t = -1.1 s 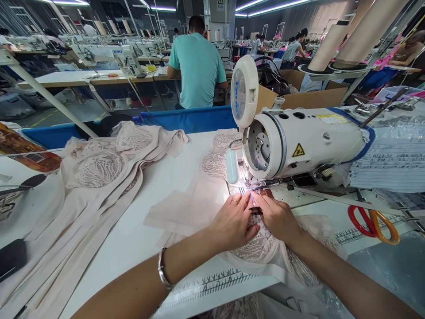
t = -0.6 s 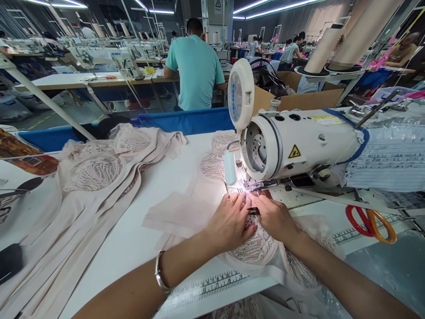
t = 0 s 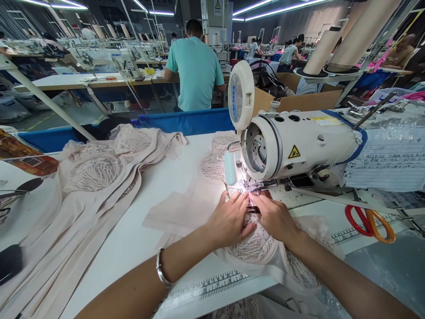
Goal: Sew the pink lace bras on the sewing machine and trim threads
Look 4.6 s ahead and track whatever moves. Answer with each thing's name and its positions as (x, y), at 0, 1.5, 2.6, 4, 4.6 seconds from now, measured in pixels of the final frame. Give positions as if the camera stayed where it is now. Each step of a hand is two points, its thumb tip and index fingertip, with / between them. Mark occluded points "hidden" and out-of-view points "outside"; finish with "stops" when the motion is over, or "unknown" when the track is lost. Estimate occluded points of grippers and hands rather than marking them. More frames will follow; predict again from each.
pink lace bra: (260, 243) (256, 230) (258, 224) (256, 216) (254, 215)
left hand: (255, 224)/(250, 201) (239, 211)/(246, 215) (255, 223)/(250, 216) (254, 220)/(249, 205) (254, 220)/(250, 204)
right hand: (261, 205)/(248, 194) (258, 197)/(252, 200) (272, 211)/(252, 195) (268, 200)/(259, 196) (273, 202)/(252, 198)

